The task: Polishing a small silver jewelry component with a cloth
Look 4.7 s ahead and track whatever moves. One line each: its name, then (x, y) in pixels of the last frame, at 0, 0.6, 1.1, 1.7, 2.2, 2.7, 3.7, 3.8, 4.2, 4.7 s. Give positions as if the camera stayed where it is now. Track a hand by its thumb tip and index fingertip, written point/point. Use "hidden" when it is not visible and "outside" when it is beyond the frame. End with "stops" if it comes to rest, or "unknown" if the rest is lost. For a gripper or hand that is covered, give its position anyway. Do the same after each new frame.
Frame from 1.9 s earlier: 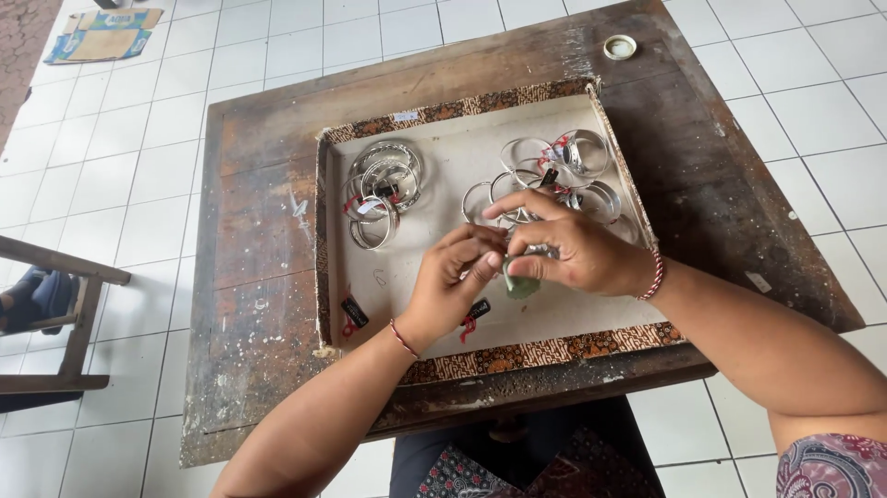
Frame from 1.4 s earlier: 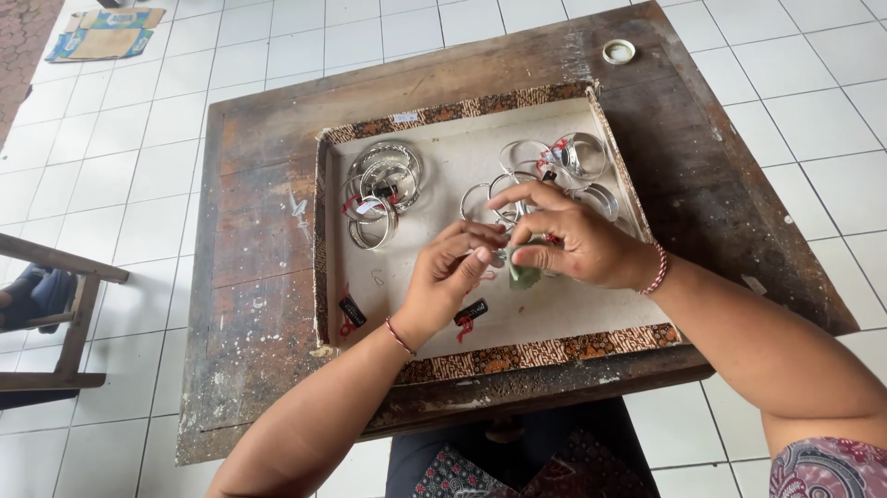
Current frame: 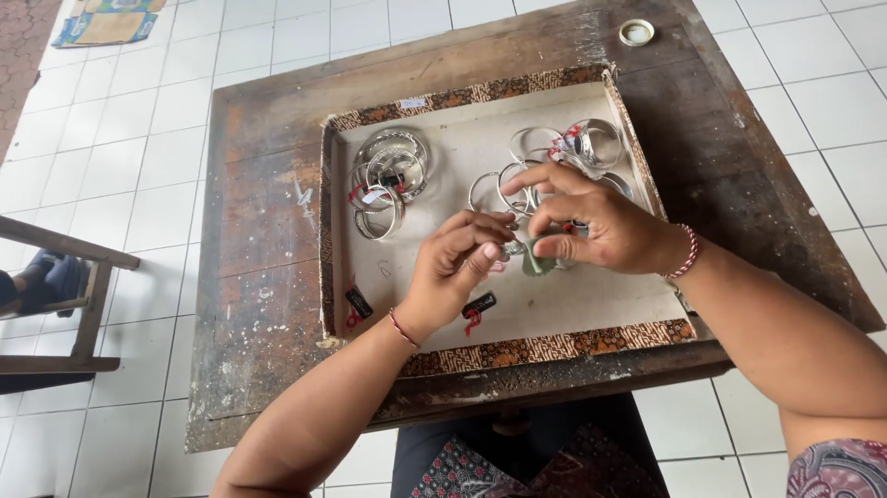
green polishing cloth: (536, 259) (531, 271) (528, 270) (529, 264) (528, 268) (528, 260) (524, 264) (522, 261) (511, 247) (506, 239)
small silver bangle with tag: (513, 249) (517, 252) (513, 251) (508, 250) (506, 257) (504, 252) (505, 250) (501, 250) (497, 247) (494, 239)
left hand: (499, 242)/(507, 259) (514, 248)/(516, 256) (511, 246)/(518, 253) (499, 240)/(505, 259) (499, 240)/(509, 258) (496, 236)/(504, 253) (498, 238)/(506, 254) (489, 232)/(502, 252) (489, 233)/(496, 250) (477, 235)/(486, 254)
right hand: (531, 253)/(538, 246) (520, 263)/(532, 261) (517, 261)/(525, 258) (521, 256)/(527, 254) (525, 260)/(529, 262) (524, 252)/(529, 257) (519, 255)/(525, 253) (522, 248)/(525, 247) (508, 248)/(515, 237) (512, 245)/(520, 220)

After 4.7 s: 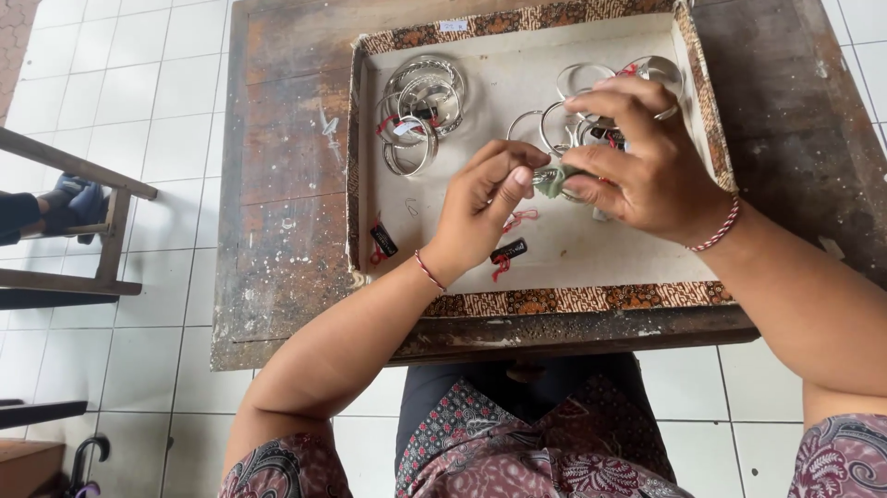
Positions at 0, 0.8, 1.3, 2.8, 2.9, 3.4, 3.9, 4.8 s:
green polishing cloth: (553, 181) (554, 183) (556, 178) (560, 218) (562, 210) (571, 157) (569, 201) (567, 220)
small silver bangle with tag: (542, 178) (545, 181) (545, 178) (555, 197) (550, 195) (550, 183) (545, 181) (545, 202)
left hand: (526, 172)/(529, 196) (533, 180)/(541, 202) (525, 172)/(553, 166) (551, 194)/(547, 213) (539, 184)/(542, 206) (522, 172)/(520, 203) (533, 173)/(527, 200) (538, 182)/(532, 213)
right hand: (561, 187)/(571, 161) (555, 196)/(570, 166) (562, 193)/(576, 160) (558, 215)/(563, 211) (564, 210)/(567, 205) (600, 146)/(583, 150) (556, 193)/(553, 175) (561, 207)/(555, 203)

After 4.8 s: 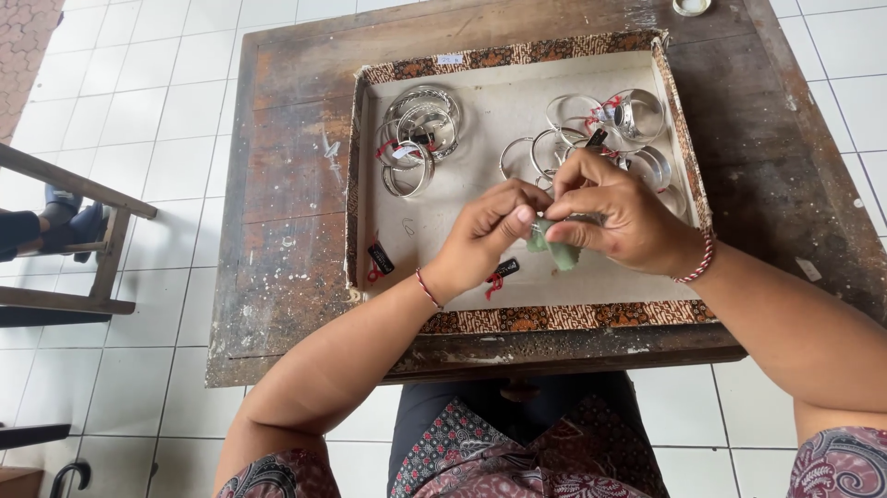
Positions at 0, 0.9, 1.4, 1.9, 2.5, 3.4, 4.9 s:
green polishing cloth: (557, 243) (550, 228) (539, 221) (541, 219) (533, 227) stops
small silver bangle with tag: (536, 225) (530, 194) (526, 187) (529, 190) stops
left hand: (530, 207)/(524, 236) (528, 200)/(528, 178) (518, 191)/(528, 167) (527, 198)/(538, 169) (527, 197)/(542, 172) (531, 194)/(543, 167) (536, 200)/(543, 172)
right hand: (551, 231)/(546, 227) (556, 222)/(562, 215) (550, 218)/(546, 212) (545, 216)/(557, 220) (541, 222)/(553, 233) (534, 234)/(555, 224) (535, 230)/(563, 231)

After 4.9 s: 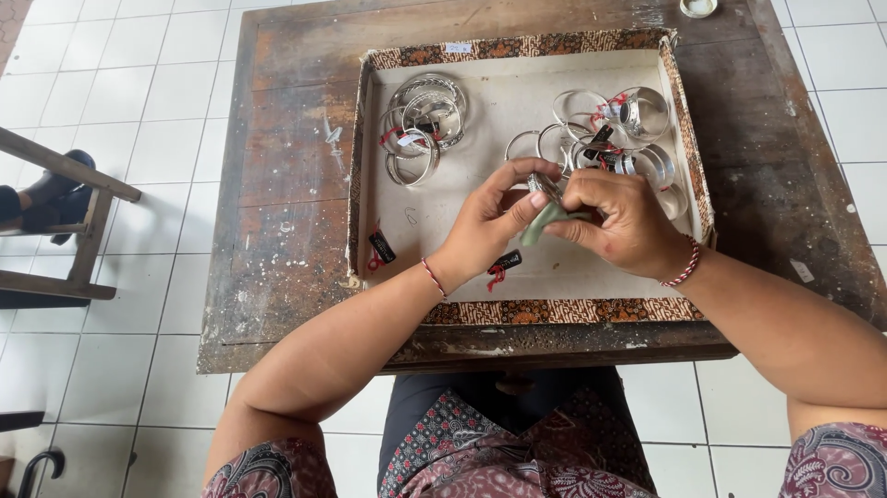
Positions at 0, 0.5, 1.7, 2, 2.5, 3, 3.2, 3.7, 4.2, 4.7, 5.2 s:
left hand: (544, 192)/(551, 165) (551, 205)/(549, 161) (504, 160)/(539, 157) (517, 169)/(546, 164) (511, 166)/(537, 161) (523, 176)/(543, 163) (532, 187)/(543, 178) (521, 174)/(542, 167) (524, 176)/(540, 167) (519, 174)/(536, 163) (516, 172)/(535, 166)
right hand: (543, 222)/(571, 224) (542, 228)/(570, 228) (545, 209)/(544, 199) (546, 205)/(562, 217) (547, 211)/(551, 211) (552, 207)/(553, 206) (554, 200)/(565, 213) (550, 213)/(556, 214) (550, 210)/(562, 210) (552, 211)/(551, 199) (549, 209)/(551, 199)

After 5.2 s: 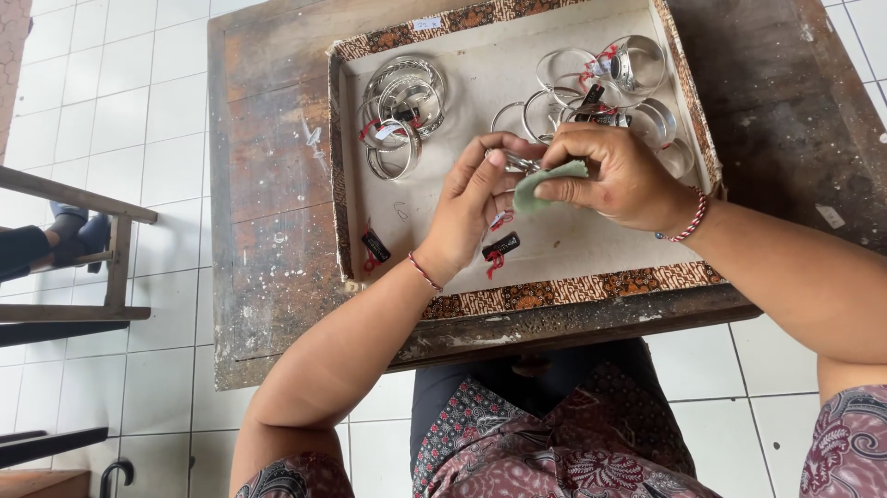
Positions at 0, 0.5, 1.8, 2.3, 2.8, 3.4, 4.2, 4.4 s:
green polishing cloth: (541, 187) (539, 193) (552, 186) (556, 185) (556, 185) (555, 181) (558, 148) (559, 145)
small silver bangle with tag: (520, 165) (523, 166) (537, 167) (526, 173) stops
left hand: (496, 153)/(518, 143) (488, 149)/(518, 142) (524, 172)/(538, 171) (512, 161)/(520, 163) (521, 167)/(527, 171) (515, 163)/(521, 169) (507, 157)/(514, 169) (510, 159)/(514, 168)
right hand: (537, 187)/(538, 176) (535, 201)/(544, 186) (535, 193)/(554, 197) (538, 192)/(541, 187) (536, 196)/(552, 191) (539, 189)/(541, 188) (554, 158)/(557, 97) (556, 156)/(560, 98)

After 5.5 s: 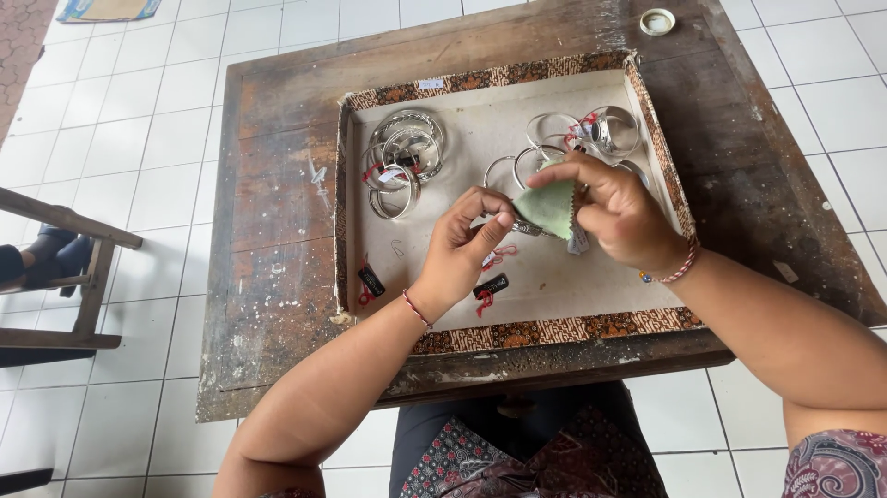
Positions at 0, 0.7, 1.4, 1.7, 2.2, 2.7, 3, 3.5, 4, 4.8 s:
green polishing cloth: (549, 208) (564, 198) (534, 210) (545, 208) (534, 225) (542, 255) (537, 264) (545, 257) (533, 286) (539, 293)
small silver bangle with tag: (525, 227) (534, 238) (527, 235) (532, 236) (517, 220) (522, 224) (518, 218) (517, 222) (516, 258) (512, 260)
left hand: (507, 211)/(510, 220) (520, 222)/(523, 231) (508, 223)/(509, 229) (514, 226)/(515, 232) (509, 211)/(509, 215) (506, 217)/(514, 225) (516, 224)/(517, 229) (511, 227)/(518, 241) (516, 259)/(511, 270) (499, 262)/(499, 275)
right hand: (574, 218)/(531, 186) (556, 186)/(562, 173) (531, 222)/(530, 188) (542, 205)/(539, 193) (533, 225)/(534, 216) (527, 240)/(545, 241) (518, 245)/(528, 246) (519, 243)/(542, 251) (512, 270)/(536, 284) (527, 279)/(538, 289)

